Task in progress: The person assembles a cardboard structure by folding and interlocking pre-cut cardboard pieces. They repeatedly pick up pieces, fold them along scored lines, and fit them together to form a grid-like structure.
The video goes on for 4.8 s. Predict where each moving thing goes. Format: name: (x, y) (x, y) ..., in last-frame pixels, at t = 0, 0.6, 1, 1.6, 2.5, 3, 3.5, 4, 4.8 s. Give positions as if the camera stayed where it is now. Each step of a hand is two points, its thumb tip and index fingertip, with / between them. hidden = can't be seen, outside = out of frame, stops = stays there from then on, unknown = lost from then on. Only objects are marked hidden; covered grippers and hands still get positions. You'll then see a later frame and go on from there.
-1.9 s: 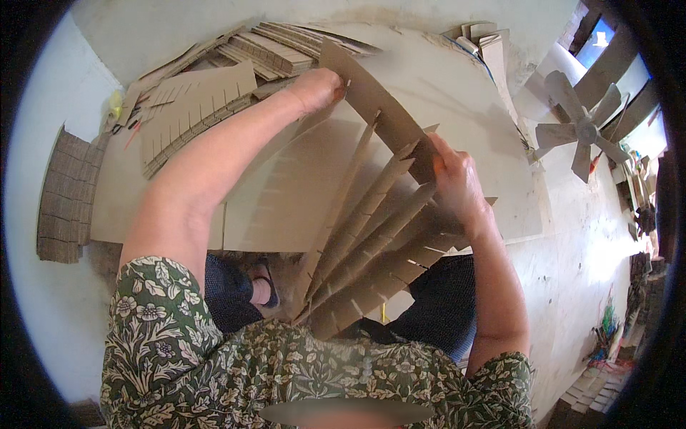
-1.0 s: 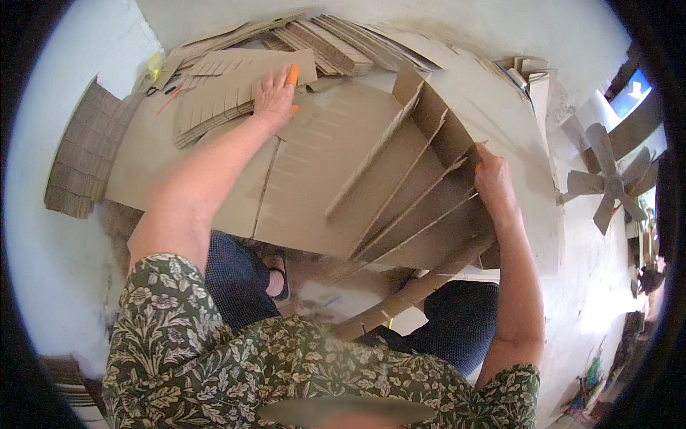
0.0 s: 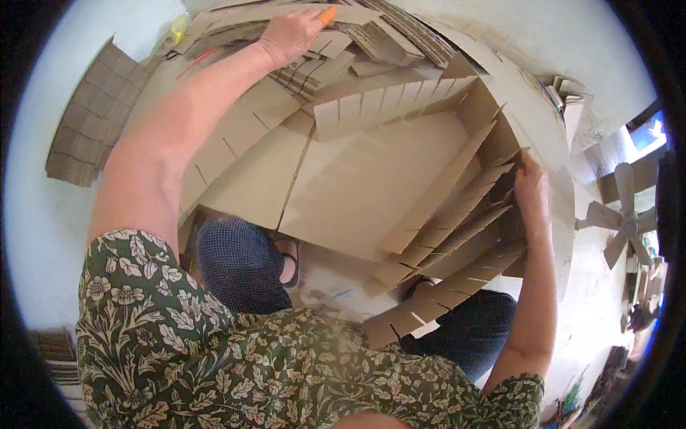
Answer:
interlocked cardboard divider grid: (445, 182) (442, 170) (453, 173) (480, 160) (433, 159) (459, 185) (448, 180) (447, 183) (435, 176)
stack of slotted cardboard strips: (268, 32) (332, 52) stops
long slotted cardboard strip: (230, 139) (208, 157) (238, 150) (449, 236) (550, 164) (554, 159) (541, 161) (527, 155) (508, 160)
left hand: (306, 30)/(333, 11) (260, 141)/(247, 115) (265, 136)/(262, 130) (373, 204)/(393, 194) (322, 115)/(323, 100) (422, 271)/(439, 250) (393, 251)/(409, 238) (393, 251)/(411, 238) (390, 246)/(408, 234)
right hand: (523, 168)/(519, 148) (516, 156)/(517, 137) (501, 196)/(509, 174) (478, 228)/(460, 210) (561, 271)/(565, 261) (564, 243)/(569, 233) (553, 244)/(559, 233) (550, 232)/(555, 224) (539, 229)/(540, 220)

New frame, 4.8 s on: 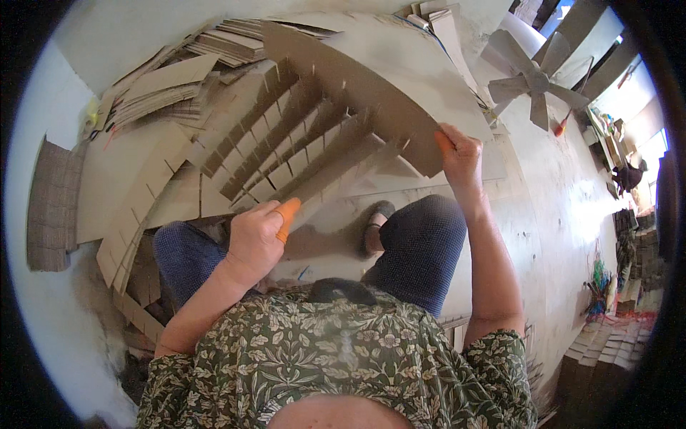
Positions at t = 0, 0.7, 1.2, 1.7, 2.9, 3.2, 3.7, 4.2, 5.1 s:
interlocked cardboard divider grid: (295, 139) (302, 142) (301, 139) (316, 147) (305, 134) (313, 141) (303, 134) (309, 142) (321, 142)
long slotted cardboard strip: (359, 88) (362, 93) (362, 92) (364, 94) (374, 97) (384, 103) (373, 96) (380, 99) (384, 107)
left hand: (288, 222)/(297, 203) (288, 222)/(295, 205) (298, 223)/(303, 207) (308, 144)/(298, 130) (355, 136)/(347, 133) (354, 134)/(349, 135) (363, 138)/(352, 136) (356, 134)/(351, 134) (387, 177)/(379, 173)
right hand: (439, 135)/(435, 126) (434, 138)/(430, 131) (433, 147)/(431, 130) (440, 153)/(429, 126) (448, 164)/(441, 135) (444, 168)/(439, 138) (439, 159)/(432, 130) (439, 163)/(431, 131) (435, 180)/(429, 143)

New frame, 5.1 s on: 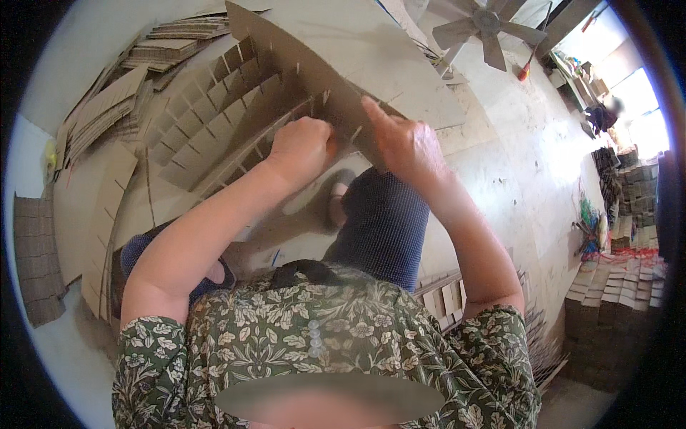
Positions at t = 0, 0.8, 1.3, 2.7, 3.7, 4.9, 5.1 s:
interlocked cardboard divider grid: (257, 123) (251, 120) (241, 128) (243, 123) (249, 131) stops
long slotted cardboard strip: (311, 73) (291, 71) (288, 74) (299, 69) (309, 66) stops
left hand: (331, 144)/(323, 142) (300, 148)/(293, 145) (313, 141)/(305, 138) (333, 145)/(322, 142) (343, 156)/(334, 140) (335, 146)/(336, 137) (335, 147)/(333, 140)
right hand: (382, 138)/(367, 100) (358, 153)/(358, 131) (374, 132)/(369, 120) (391, 109)/(386, 98) (407, 111)/(397, 101) (409, 112)/(401, 104) (407, 118)/(400, 103)

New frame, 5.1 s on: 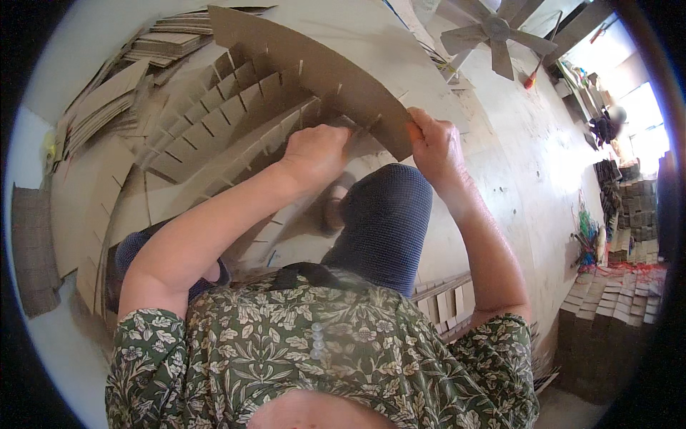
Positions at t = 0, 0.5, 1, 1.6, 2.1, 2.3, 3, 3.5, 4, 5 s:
interlocked cardboard divider grid: (257, 129) (254, 123) (256, 124) (263, 122) (266, 116) (272, 115) (266, 117) (271, 131) (280, 146) (277, 152)
long slotted cardboard strip: (319, 70) (311, 67) (309, 67) (315, 71) (315, 68) (319, 67) (296, 78) (309, 71) (320, 78) (300, 81)
left hand: (339, 152)/(338, 144) (341, 150)/(338, 146) (334, 143)/(330, 141) (333, 142)/(327, 141) (336, 153)/(330, 139) (325, 126)/(312, 110) (267, 139)/(266, 136) (245, 111)/(240, 99) (293, 91)/(280, 84) (262, 81)/(249, 78)
right hand: (412, 126)/(406, 111) (405, 136)/(389, 102) (409, 135)/(386, 100) (407, 140)/(386, 102) (394, 139)/(389, 105) (395, 127)/(385, 89) (369, 180)/(350, 134) (398, 139)/(383, 109) (404, 139)/(389, 109) (367, 104)/(353, 73)

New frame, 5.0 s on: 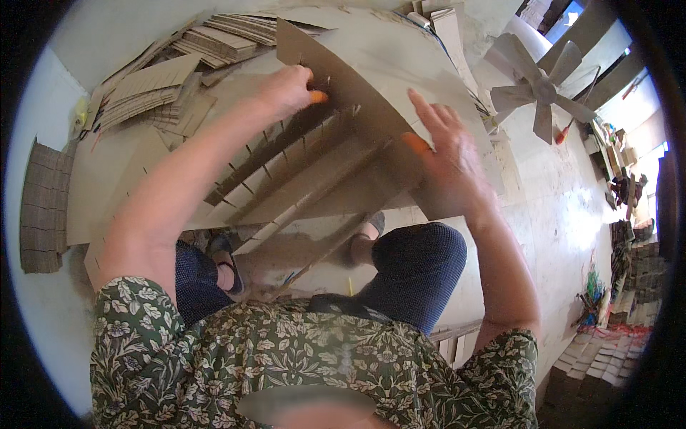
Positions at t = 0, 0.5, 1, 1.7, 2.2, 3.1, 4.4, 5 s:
interlocked cardboard divider grid: (316, 166) (309, 166) (311, 169) (305, 148) (306, 139) (315, 140) (339, 134) (339, 134)
long slotted cardboard strip: (362, 99) (354, 98) (355, 100) (358, 105) (361, 98) (384, 104) (409, 107) (409, 107)
long slotted cardboard strip: (129, 182) (129, 182) (129, 182) (129, 182) (129, 182) (129, 182) (246, 143) (444, 110)
left hand: (318, 92)/(306, 86) (305, 90)/(297, 87) (282, 77)/(280, 73) (368, 152)/(356, 145) (397, 149)/(385, 140) (228, 120)/(228, 107) (259, 173)/(272, 158) (266, 197)/(269, 175)
right hand: (422, 135)/(414, 102) (416, 146)/(396, 114) (425, 151)/(404, 116) (405, 121)/(390, 99) (439, 162)/(435, 133) (450, 177)/(440, 151) (381, 156)/(354, 159) (495, 187)/(494, 174)

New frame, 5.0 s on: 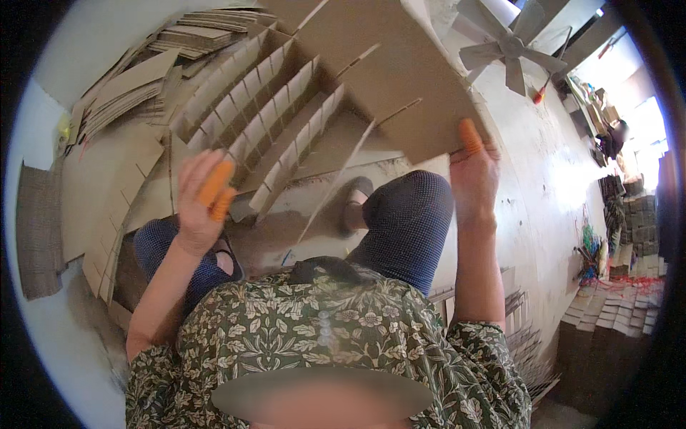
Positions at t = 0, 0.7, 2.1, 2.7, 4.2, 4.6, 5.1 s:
interlocked cardboard divider grid: (279, 118) (278, 120) (275, 120) (289, 116) (303, 96) (294, 86) (308, 84)
long slotted cardboard strip: (375, 59) (347, 52) (326, 67) (334, 67) (339, 58) (329, 55) (334, 83)
long slotted cardboard strip: (121, 204) (121, 204) (121, 204) (121, 204) (132, 191) (135, 185) (211, 134)
left hand: (229, 190)/(227, 168) (211, 202)/(213, 190) (219, 200)/(220, 189) (180, 173)/(179, 161) (180, 139)/(167, 124) (162, 134)/(158, 133) (252, 184)/(263, 163)
right hand: (455, 129)/(452, 116) (440, 123)/(437, 115) (410, 129)/(413, 106) (432, 133)/(415, 104) (352, 60)/(340, 49) (344, 59)/(338, 47) (302, 127)/(286, 130)

